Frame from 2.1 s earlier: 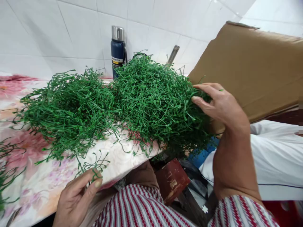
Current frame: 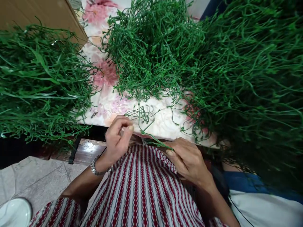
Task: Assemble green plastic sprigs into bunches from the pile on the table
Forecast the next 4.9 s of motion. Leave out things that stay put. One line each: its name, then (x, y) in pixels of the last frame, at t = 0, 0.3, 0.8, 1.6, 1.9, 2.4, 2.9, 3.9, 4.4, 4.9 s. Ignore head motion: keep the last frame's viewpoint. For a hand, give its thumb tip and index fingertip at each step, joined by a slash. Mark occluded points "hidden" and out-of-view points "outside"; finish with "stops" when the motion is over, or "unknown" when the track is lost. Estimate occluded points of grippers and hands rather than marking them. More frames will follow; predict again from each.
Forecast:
green plastic sprig bunch: (140, 118) (144, 120) (147, 119) (139, 117) (140, 114) (140, 120) (142, 120) (146, 116) (147, 117) (148, 124)
green plastic sprig: (159, 142) (142, 144) hidden hidden hidden hidden hidden hidden hidden hidden
left hand: (137, 129)/(137, 127) (141, 123)/(140, 130) (144, 125)/(144, 130) (133, 119)/(136, 119) (136, 121)/(137, 117) (139, 123)/(138, 124) (137, 124)/(137, 118) (138, 126)/(142, 125) (136, 132)/(138, 138) (138, 143)/(134, 151)
right hand: (167, 152)/(161, 149) (154, 163)/(149, 150) (151, 121)/(152, 120) (146, 124)/(143, 120) (144, 123)/(141, 124) (141, 128)/(139, 114) (145, 125)/(140, 122) (145, 127)/(145, 129) (144, 133)/(151, 135) (146, 148)/(157, 146)

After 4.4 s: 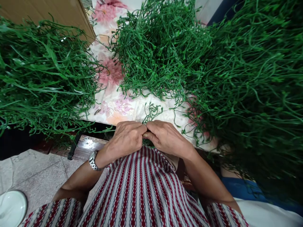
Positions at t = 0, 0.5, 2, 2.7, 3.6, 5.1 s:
green plastic sprig bunch: (150, 117) (150, 124) (145, 127) (147, 122) (151, 129) (153, 120)
left hand: (138, 132)/(139, 138) (139, 142)/(136, 150) (142, 151)/(134, 158) (141, 142)/(136, 148) (145, 153)/(134, 157) (145, 131)/(148, 134)
right hand: (146, 133)/(152, 135) (148, 148)/(159, 147) (152, 157)/(159, 161) (147, 147)/(152, 149) (151, 158)/(160, 160) (150, 134)/(148, 136)

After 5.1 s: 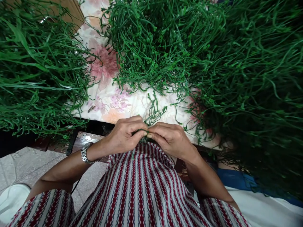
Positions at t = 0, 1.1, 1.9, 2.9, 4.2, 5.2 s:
green plastic sprig bunch: (152, 118) (154, 120) (157, 114) (155, 113) (155, 121) (151, 115)
left hand: (144, 130)/(147, 133) (147, 139)/(136, 146) (148, 127)/(147, 135) (146, 129)/(149, 133) (149, 147)/(135, 153) (150, 124)/(153, 108)
right hand: (150, 134)/(147, 135) (148, 144)/(159, 147) (150, 133)/(152, 125) (153, 129)/(151, 125) (154, 151)/(161, 154) (150, 131)/(149, 122)

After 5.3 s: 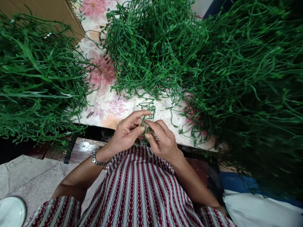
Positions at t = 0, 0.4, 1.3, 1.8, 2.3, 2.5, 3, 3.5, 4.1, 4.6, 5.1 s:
green plastic sprig bunch: (147, 117) (148, 118) (148, 118) (156, 121) (155, 120) (157, 121) (155, 126) (154, 130) (145, 116) (150, 115) (149, 114)
green plastic sprig: hidden hidden hidden hidden hidden hidden hidden hidden (165, 138) (155, 128) (159, 131)
left hand: (145, 127)/(149, 113) (146, 124)/(146, 110) (143, 128)/(142, 130) (144, 131)/(143, 134) (147, 132)/(145, 137) (146, 133)/(144, 137) (148, 145)/(135, 145) (144, 153)/(135, 154) (147, 128)/(140, 131) (153, 125)/(147, 130) (152, 126)/(146, 129)
right hand: (147, 135)/(145, 124) (146, 132)/(146, 132) (145, 135)/(145, 130) (148, 134)/(147, 132) (144, 136)/(148, 135) (148, 136)/(150, 136) (146, 146)/(153, 149) (150, 154)/(155, 159) (163, 136)/(160, 139) (148, 131)/(149, 131) (149, 134)/(150, 124)

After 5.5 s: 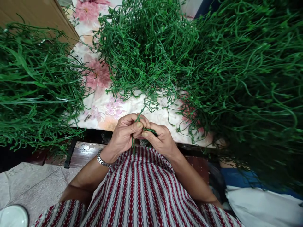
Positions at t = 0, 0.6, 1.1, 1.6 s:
green plastic sprig bunch: (142, 113) (144, 115) (149, 121) (142, 125)
green plastic sprig: (151, 131) (184, 128) (162, 130) (149, 133)
left hand: (144, 123)/(143, 126) (140, 127)/(133, 134) (142, 142)/(143, 140) (148, 121)/(145, 119)
right hand: (143, 133)/(143, 135) (172, 125)/(166, 126) (152, 125)/(151, 125) (145, 129)/(144, 126)

